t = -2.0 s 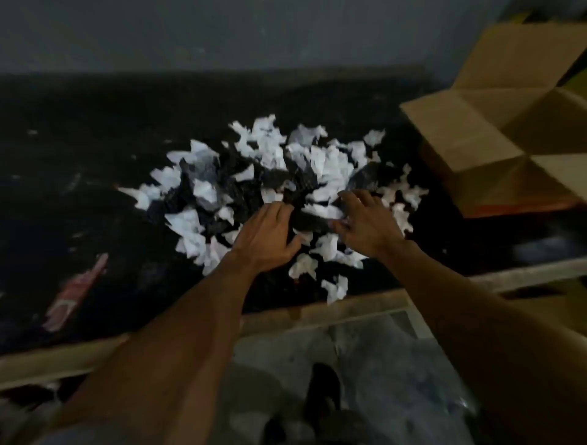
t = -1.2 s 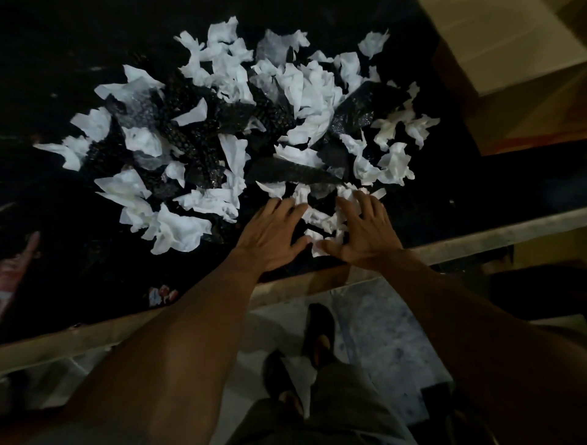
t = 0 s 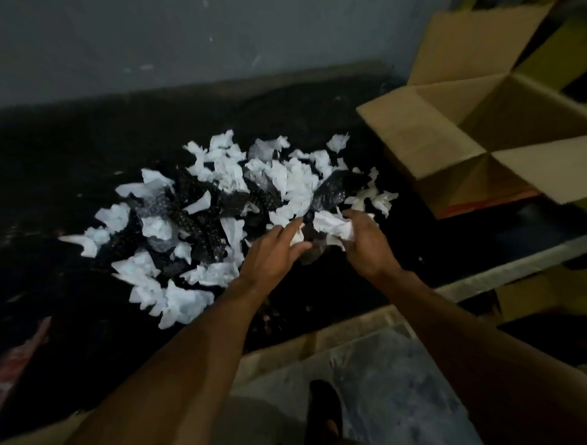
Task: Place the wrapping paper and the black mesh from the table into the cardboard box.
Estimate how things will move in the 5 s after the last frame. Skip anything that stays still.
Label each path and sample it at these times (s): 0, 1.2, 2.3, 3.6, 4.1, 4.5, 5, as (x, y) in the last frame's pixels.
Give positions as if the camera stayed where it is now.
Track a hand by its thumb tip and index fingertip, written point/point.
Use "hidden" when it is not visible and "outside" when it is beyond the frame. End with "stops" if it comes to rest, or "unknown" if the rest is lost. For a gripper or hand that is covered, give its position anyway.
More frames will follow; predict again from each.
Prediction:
small white paper wad: (296, 235) (501, 118) hidden hidden hidden hidden hidden
crumpled white paper wad: (333, 225) (537, 122) hidden hidden hidden hidden hidden
bunch of black mesh and white paper: (217, 257) hidden hidden (245, 237) (238, 245) (258, 252) (247, 246)
bunch of black wrap and white paper: (324, 243) (324, 243) (324, 243) (324, 224) (323, 227) stops
left hand: (309, 242)/(299, 214) (504, 118)/(487, 101) (316, 167)/(297, 153) (266, 255)/(264, 240) (286, 258)/(265, 252) (283, 262)/(266, 264) (281, 259)/(222, 238)
right hand: (337, 235)/(343, 212) (523, 131)/(543, 107) (348, 139)/(353, 114) (324, 243)/(328, 231) (322, 248)/(318, 231) (316, 242)/(326, 239) (316, 248)/(314, 216)

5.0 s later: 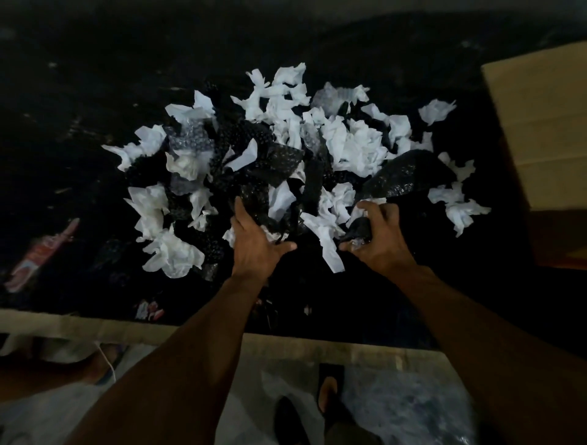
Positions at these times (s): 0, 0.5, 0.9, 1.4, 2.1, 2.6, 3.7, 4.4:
bunch of black mesh and white paper: (266, 216) (270, 218) (282, 192) (240, 70) hidden outside outside hidden
bunch of black wrap and white paper: (361, 223) (362, 224) (370, 198) outside hidden outside outside hidden
left hand: (297, 244)/(240, 199) (288, 249)/(267, 227) (283, 218)/(275, 162) (282, 23)/outside unknown
right hand: (344, 246)/(357, 206) (341, 250)/(358, 208) (342, 220)/(359, 170) (370, 44)/(402, 17) unknown

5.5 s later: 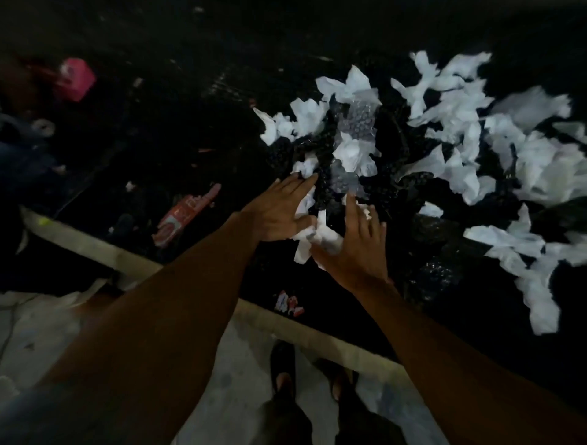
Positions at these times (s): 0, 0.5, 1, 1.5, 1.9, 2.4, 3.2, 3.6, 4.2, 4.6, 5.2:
wad of white paper and black mesh: (305, 202) (293, 222) (290, 161) (298, 170) (300, 182) (302, 189) (306, 104) outside hidden hidden outside
bunch of bubble wrap and white paper: (354, 151) (353, 170) (353, 169) (357, 169) (358, 177) (340, 187) (430, 131) outside hidden hidden outside
left hand: (314, 217)/(315, 174) (288, 218)/(300, 199) (317, 151)/(294, 168) (312, 175)/(298, 173) (315, 184)/(307, 175) (317, 189)/(311, 180) (321, 100)/(311, 111) outside unknown
right hand: (308, 243)/(350, 196) (342, 233)/(360, 229) (355, 200)/(366, 215) (333, 209)/(345, 202) (332, 203)/(347, 192) (330, 203)/(347, 185) (408, 123)/(424, 141) outside unknown

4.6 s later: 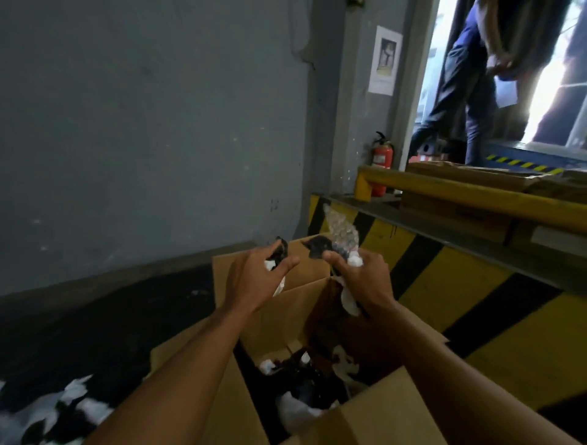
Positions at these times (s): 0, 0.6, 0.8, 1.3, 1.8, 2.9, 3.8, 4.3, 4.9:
wad of white paper and black mesh: (276, 260) (273, 377) (273, 377) (273, 377) (273, 377) hidden hidden hidden hidden
bunch of bubble wrap and white paper: (342, 243) (316, 327) (306, 329) (301, 319) stops
crumpled black wrap: outside outside outside outside outside outside outside outside (96, 397)
left hand: (297, 257)/(279, 240) (289, 342)/(280, 343) (277, 342)/(277, 330) (227, 340)/(207, 332) outside outside outside outside outside
right hand: (324, 253)/(337, 266) (320, 320)/(322, 319) (329, 320)/(321, 309) (262, 311)/(259, 303) outside outside outside outside (79, 411)/(118, 374)

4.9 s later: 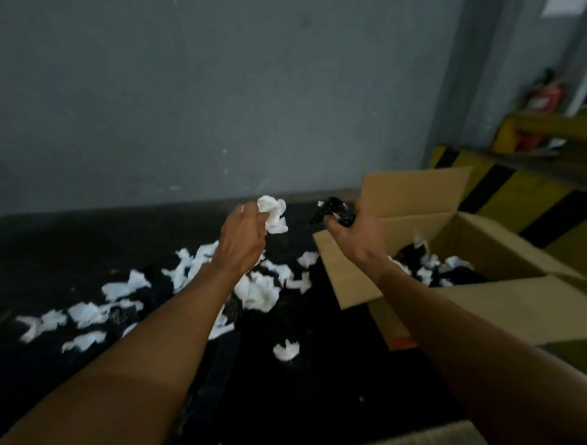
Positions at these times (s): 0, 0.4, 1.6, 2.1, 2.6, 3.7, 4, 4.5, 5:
crumpled white wrapping paper: (271, 214) (399, 181) (414, 259) (413, 264) stops
crumpled black wrap: (335, 212) (462, 186) (467, 235) (445, 255) hidden hidden hidden hidden hidden
black mesh strip with paper scraps: (211, 369) (211, 369) (211, 369) (211, 369) (211, 369) (212, 357) (226, 344) (234, 346) (235, 349)
left hand: (260, 210)/(256, 218) (393, 178)/(391, 181) (420, 231)/(416, 233) (396, 233)/(392, 237) (240, 294)/(236, 285) (207, 367)/(201, 358) (210, 365)/(212, 354) (223, 357)/(221, 345) (224, 349)/(222, 338)
right hand: (326, 218)/(338, 209) (448, 187)/(464, 167) (476, 231)/(469, 233) (453, 237)/(445, 235) (304, 272)/(305, 260) (241, 333)/(229, 306) (236, 336)/(248, 335) (243, 340)/(253, 337) (246, 337)/(272, 315)

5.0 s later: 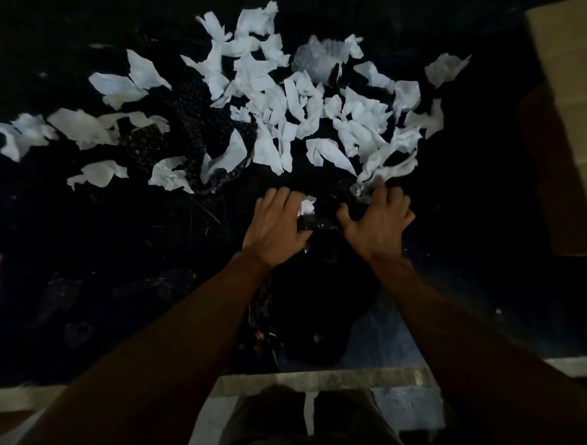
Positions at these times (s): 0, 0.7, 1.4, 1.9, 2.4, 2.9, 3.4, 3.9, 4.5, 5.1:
black mesh strip with paper scraps: (319, 217) (316, 230) outside outside outside outside outside outside hidden hidden
white paper scraps: hidden (358, 124) (358, 124) (358, 124) (358, 124) (358, 124) (358, 124) (358, 124) (378, 128) (373, 128)
small white paper scrap: (427, 119) (427, 119) (427, 119) (427, 119) (427, 119) (427, 119) (427, 119) (419, 127) (410, 135) (405, 138)
left hand: (309, 221)/(301, 201) (284, 231)/(291, 231) outside outside outside outside outside (362, 166)/(349, 129) (365, 160)/(384, 85) (366, 134)/(363, 116)
right hand: (340, 206)/(380, 177) (346, 207)/(352, 209) outside unknown

